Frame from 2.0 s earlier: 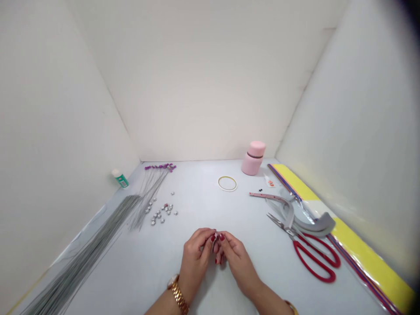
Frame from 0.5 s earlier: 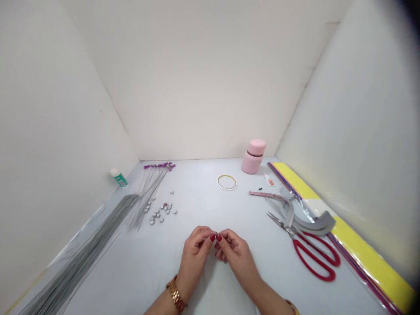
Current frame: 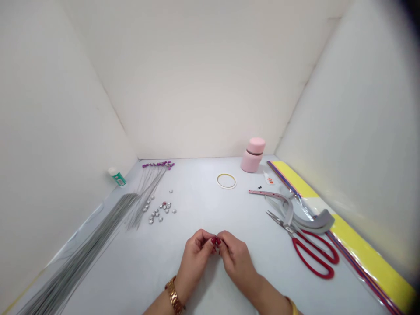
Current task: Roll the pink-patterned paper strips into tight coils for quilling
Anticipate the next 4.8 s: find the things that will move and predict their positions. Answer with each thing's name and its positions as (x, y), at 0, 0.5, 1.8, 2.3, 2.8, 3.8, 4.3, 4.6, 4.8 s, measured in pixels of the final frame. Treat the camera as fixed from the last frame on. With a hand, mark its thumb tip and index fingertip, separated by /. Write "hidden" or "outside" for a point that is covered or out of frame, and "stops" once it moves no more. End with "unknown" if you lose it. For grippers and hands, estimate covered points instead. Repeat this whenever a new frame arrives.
left hand: (216, 239)/(217, 243) (214, 233)/(217, 237) (212, 233)/(216, 234) (218, 238)/(220, 233) (216, 237)/(218, 241) (213, 237)/(219, 240) (213, 241)/(218, 243) (213, 240)/(218, 241) (214, 241)/(219, 247)
right hand: (218, 241)/(217, 252) (220, 236)/(216, 245) (216, 236)/(215, 239) (220, 231)/(219, 239) (219, 231)/(220, 243) (218, 233)/(221, 244) (220, 232)/(220, 238) (219, 233)/(221, 241) (220, 233)/(222, 243)

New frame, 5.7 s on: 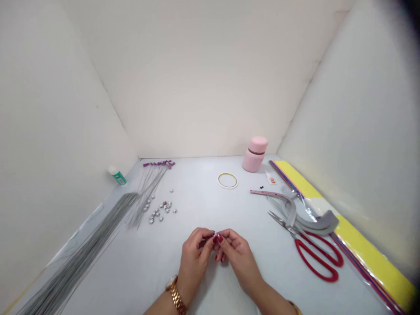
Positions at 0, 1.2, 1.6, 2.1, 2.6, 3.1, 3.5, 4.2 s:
small folded pink paper star: (215, 235) (207, 230) (199, 224) hidden hidden hidden hidden hidden
bundle of pink-patterned paper strips: (281, 196) (281, 196) (281, 196) (281, 196) (284, 198) (226, 221) (210, 231) (209, 233)
left hand: (212, 238)/(216, 238) (205, 232)/(209, 229) (198, 226)/(199, 222) (191, 238)/(192, 244) (208, 236)/(210, 238) (208, 235)/(213, 237) (210, 228)/(208, 231) (209, 230)/(216, 234)
right hand: (219, 234)/(218, 242) (216, 237)/(212, 235) (216, 236)/(212, 238) (230, 225)/(223, 226) (295, 208)/(297, 211) (237, 231)/(231, 221) (215, 245)/(214, 247) (212, 228)/(209, 230)

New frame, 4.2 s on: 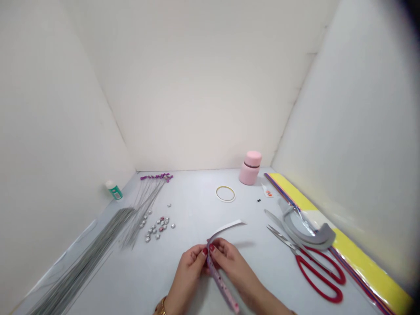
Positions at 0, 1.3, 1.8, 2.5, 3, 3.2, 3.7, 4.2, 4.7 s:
bundle of pink-patterned paper strips: (209, 251) (217, 257) (219, 258) (240, 234) (247, 234) (250, 235) (241, 234) (250, 208) (250, 208)
single pink-patterned paper strip: hidden hidden hidden (207, 233) (202, 239) (199, 238) (186, 231) (202, 234) (216, 245)
left hand: (209, 248)/(216, 253) (212, 254)/(215, 265) (216, 261)/(211, 268) (195, 239)/(200, 242) (188, 241)/(178, 259) (185, 241)/(175, 257) (173, 235)/(164, 250) (195, 241)/(192, 251) (208, 251)/(214, 266)
right hand: (213, 246)/(209, 248) (214, 250)/(214, 254) (214, 251)/(215, 253) (243, 228)/(241, 227) (252, 231)/(250, 224) (255, 231)/(254, 224) (242, 228)/(242, 224) (246, 222)/(241, 219) (224, 246)/(224, 233)

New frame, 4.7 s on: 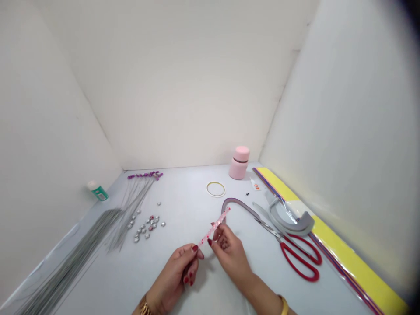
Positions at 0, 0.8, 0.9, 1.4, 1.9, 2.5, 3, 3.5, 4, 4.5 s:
single pink-patterned paper strip: (205, 240) (213, 222) (218, 216) (206, 246) (203, 243) (203, 242) (202, 241) (207, 247) (207, 251) (203, 252)
left hand: (197, 246)/(204, 260) (166, 225)/(169, 236) (163, 225)/(168, 237) (197, 252)/(206, 240) (195, 249)/(201, 243) (191, 250)/(200, 245) (195, 250)/(201, 248) (202, 253)/(206, 254) (207, 259)/(211, 262) (203, 249)/(204, 261)
right hand: (213, 239)/(213, 227) (229, 223)/(222, 221) (229, 222)/(223, 220) (212, 245)/(204, 237) (216, 244)/(207, 237) (209, 246)/(207, 249) (204, 241)/(208, 250) (206, 243)/(208, 244) (208, 247)/(207, 248) (205, 246)/(205, 248)

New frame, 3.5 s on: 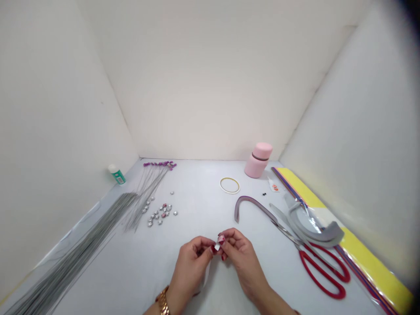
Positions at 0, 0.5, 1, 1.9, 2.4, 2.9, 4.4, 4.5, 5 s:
single pink-patterned paper strip: (219, 242) (219, 246) (215, 247) (207, 241) (209, 244) (214, 245) (224, 246) (224, 246) (217, 241)
left hand: (214, 247)/(218, 248) (219, 254)/(223, 257) (216, 244)/(215, 255) (203, 231)/(202, 242) (207, 234)/(208, 241) (212, 243)/(215, 250) (216, 258)/(218, 276) (217, 258)/(220, 272) (215, 253)/(220, 271)
right hand: (219, 238)/(221, 240) (220, 242)/(219, 243) (217, 241)/(218, 243) (218, 252)/(210, 253) (211, 248)/(214, 256) (214, 244)/(217, 237) (225, 233)/(225, 243) (224, 234)/(224, 244) (225, 232)/(220, 242)

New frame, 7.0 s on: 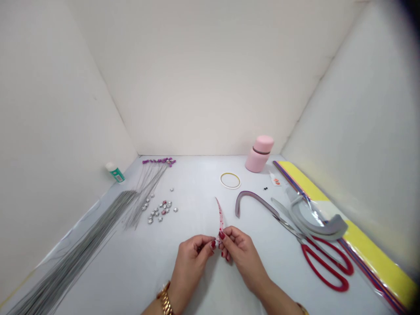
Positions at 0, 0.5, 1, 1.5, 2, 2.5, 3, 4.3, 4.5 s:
left hand: (213, 241)/(219, 247) (212, 250)/(219, 253) (220, 247)/(220, 254) (213, 250)/(221, 249) (221, 248)/(222, 250) (214, 246)/(222, 249) (223, 247)/(226, 251) (213, 245)/(219, 250) (214, 244)/(218, 252)
right hand: (220, 232)/(221, 242) (221, 233)/(219, 239) (225, 239)/(221, 244) (222, 235)/(221, 242) (227, 241)/(221, 244) (221, 234)/(223, 247) (223, 236)/(223, 248) (220, 235)/(222, 248) (222, 232)/(221, 246)

